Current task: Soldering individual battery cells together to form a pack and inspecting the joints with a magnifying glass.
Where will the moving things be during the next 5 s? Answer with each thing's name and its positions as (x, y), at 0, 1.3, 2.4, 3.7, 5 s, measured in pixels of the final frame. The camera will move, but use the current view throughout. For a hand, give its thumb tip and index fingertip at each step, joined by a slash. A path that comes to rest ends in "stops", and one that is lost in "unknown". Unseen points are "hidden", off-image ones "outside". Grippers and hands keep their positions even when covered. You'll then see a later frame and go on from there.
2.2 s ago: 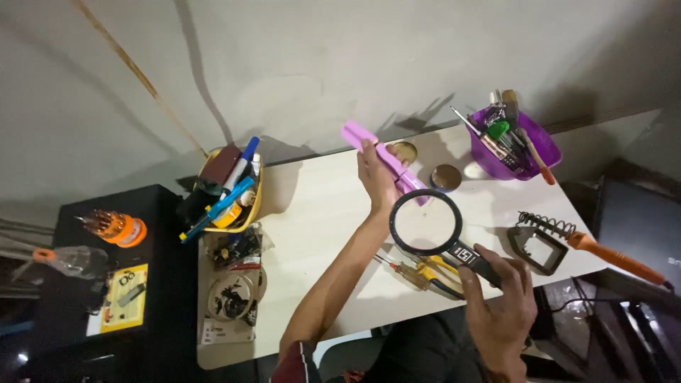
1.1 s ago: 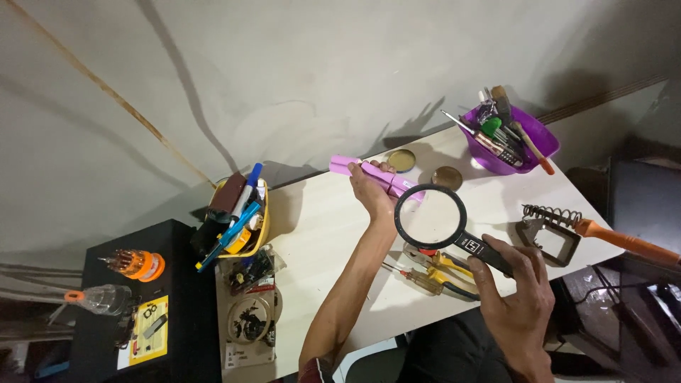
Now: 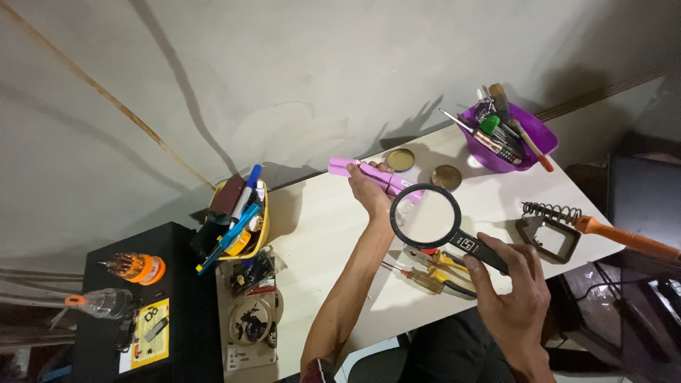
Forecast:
pink plastic hair straightener: (376, 178) (378, 179) (425, 187) (423, 214) (390, 194)
black magnifying glass: (443, 228) (443, 228) (522, 220) (508, 231) (528, 230)
left hand: (350, 165)/(366, 169) (352, 167)/(365, 170) (413, 166)/(427, 172) (411, 185)/(417, 201) (365, 173)/(373, 173)
right hand: (470, 260)/(483, 237) (470, 261)/(483, 237) (535, 258)/(506, 255) (429, 255)/(437, 246) (477, 244)/(475, 255)

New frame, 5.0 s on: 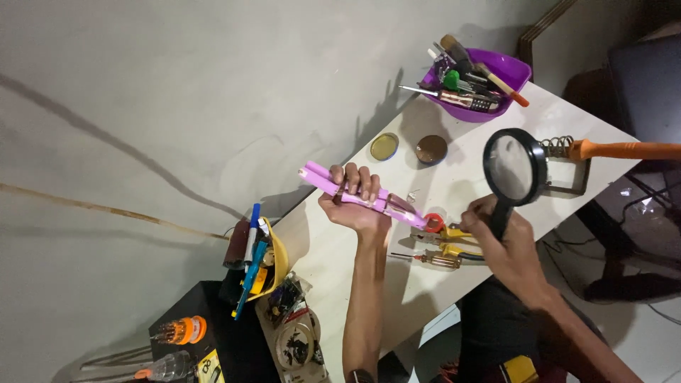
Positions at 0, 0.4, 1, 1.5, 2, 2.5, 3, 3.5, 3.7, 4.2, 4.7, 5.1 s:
pink plastic hair straightener: (362, 197) (355, 197) (356, 199) (362, 198) (367, 201) (353, 203) (357, 204) (378, 200) (386, 198) (378, 234) (374, 257) (373, 250)
black magnifying glass: (511, 183) (467, 197) (432, 217) (406, 243) (439, 213) (466, 207) stops
left hand: (331, 186)/(338, 184) (321, 188)/(329, 185) (327, 190)/(333, 188) (337, 192)/(343, 186) (336, 185)/(341, 184) (326, 186)/(335, 189) (332, 190)/(341, 187) (343, 177)/(353, 175) (347, 173)/(363, 175) (351, 214)/(367, 217) (368, 237)/(364, 238) (367, 230)/(362, 230)
right hand: (462, 216)/(465, 227) (453, 232)/(467, 246) (445, 253)/(455, 226) (421, 273)/(429, 242) (466, 242)/(454, 225) (475, 225)/(482, 207) (469, 221)/(471, 201) (420, 235)/(420, 218) (424, 233)/(425, 219) (419, 264)/(418, 274) (409, 286)/(407, 268) (431, 266)/(425, 255)

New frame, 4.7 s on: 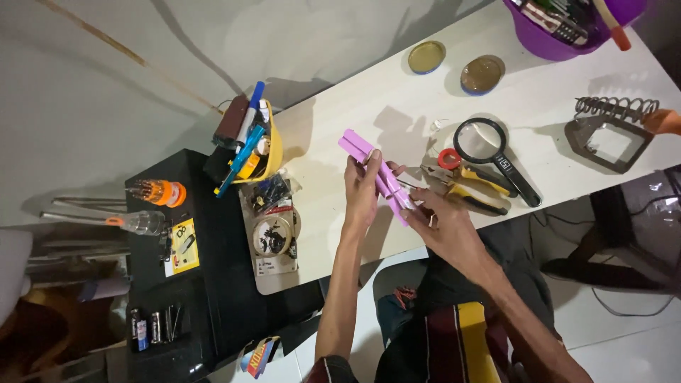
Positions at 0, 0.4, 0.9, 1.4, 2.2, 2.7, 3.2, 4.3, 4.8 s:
pink plastic hair straightener: (378, 176) (378, 168) (379, 154) (379, 152) (378, 151) (376, 149) stops
small screwdriver with translucent handle: (409, 186) (430, 191) (418, 185) (422, 193) hidden hidden hidden hidden (411, 164)
left hand: (378, 152)/(372, 153) (380, 145)/(372, 144) (388, 130)/(383, 124) (371, 130)/(366, 130) (366, 136)/(359, 136) (364, 132)/(357, 131) (364, 133)/(358, 132) (355, 140)/(348, 138) (360, 137)/(355, 136)
right hand: (405, 213)/(410, 195) (434, 201)/(432, 188) (420, 193)/(424, 188) (413, 198)/(414, 184) (408, 182)/(407, 170) (406, 183)/(404, 170) (406, 186)/(406, 169) (403, 186)/(396, 171) (410, 176)/(409, 163)

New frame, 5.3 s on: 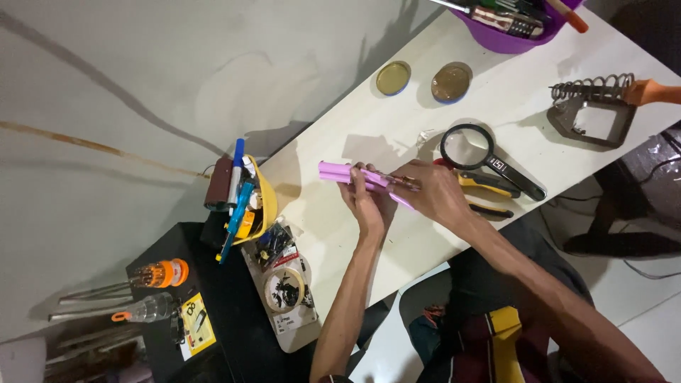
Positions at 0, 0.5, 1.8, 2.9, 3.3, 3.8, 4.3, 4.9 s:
pink plastic hair straightener: (368, 182) (373, 187) (369, 191) (365, 191) (366, 191) (369, 189) (371, 199) (369, 198)
small screwdriver with translucent handle: (402, 182) (401, 185) (418, 179) (407, 218) (398, 220) (402, 224) (422, 213) (417, 220)
left hand: (358, 168)/(355, 166) (356, 161)/(358, 165) (339, 156)/(365, 163) (344, 159)/(361, 166) (343, 161)/(360, 167) (343, 162)/(367, 168) (352, 168)/(373, 172) (347, 167)/(376, 161)
right hand: (395, 187)/(390, 177) (389, 194)/(391, 186) (411, 190)/(407, 176) (384, 235)/(398, 218) (380, 233)/(398, 224) (388, 239)/(402, 226) (409, 216)/(415, 216) (412, 223)/(408, 217)

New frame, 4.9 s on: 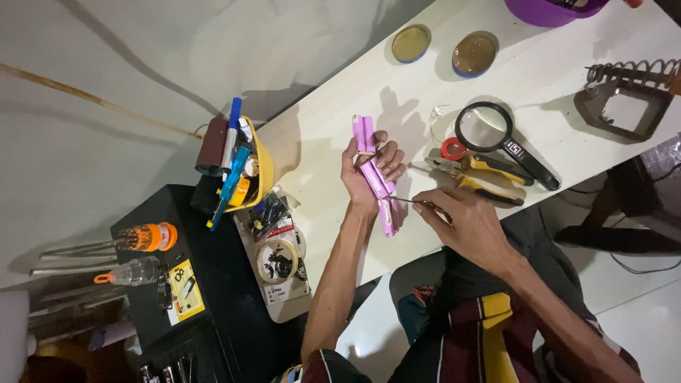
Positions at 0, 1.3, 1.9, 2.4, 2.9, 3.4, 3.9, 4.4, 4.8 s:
pink plastic hair straightener: (373, 177) (382, 170) (388, 163) stops
small screwdriver with translucent handle: (421, 203) (541, 151) (530, 140) stops
orange soldering iron: (676, 83) (676, 83) outside outside (499, 166) (488, 163) stops
left hand: (352, 140)/(385, 136) (362, 130)/(389, 131) (377, 120)/(395, 131) (377, 124)/(395, 132) (371, 122)/(395, 126) stops
right hand: (418, 206)/(414, 200) (529, 148)/(526, 138) outside outside (511, 153)/(505, 152) (501, 151)/(489, 154) (497, 152)/(487, 153) stops

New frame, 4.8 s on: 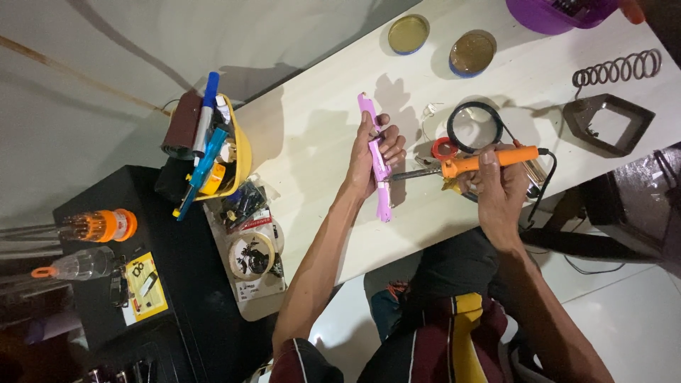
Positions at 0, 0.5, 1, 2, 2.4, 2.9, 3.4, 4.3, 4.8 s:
orange soldering iron: (471, 164) (472, 164) (470, 163) (471, 165) (471, 166) (470, 163) (471, 166) (471, 169) (477, 196)
right hand: (488, 153)/(477, 157) (488, 154)/(478, 159) (483, 150)/(475, 156) (485, 155)/(478, 158) (483, 157)/(478, 160) (482, 154)/(475, 158) (485, 156)/(482, 157) (477, 162)/(474, 160) (470, 199)/(489, 190)

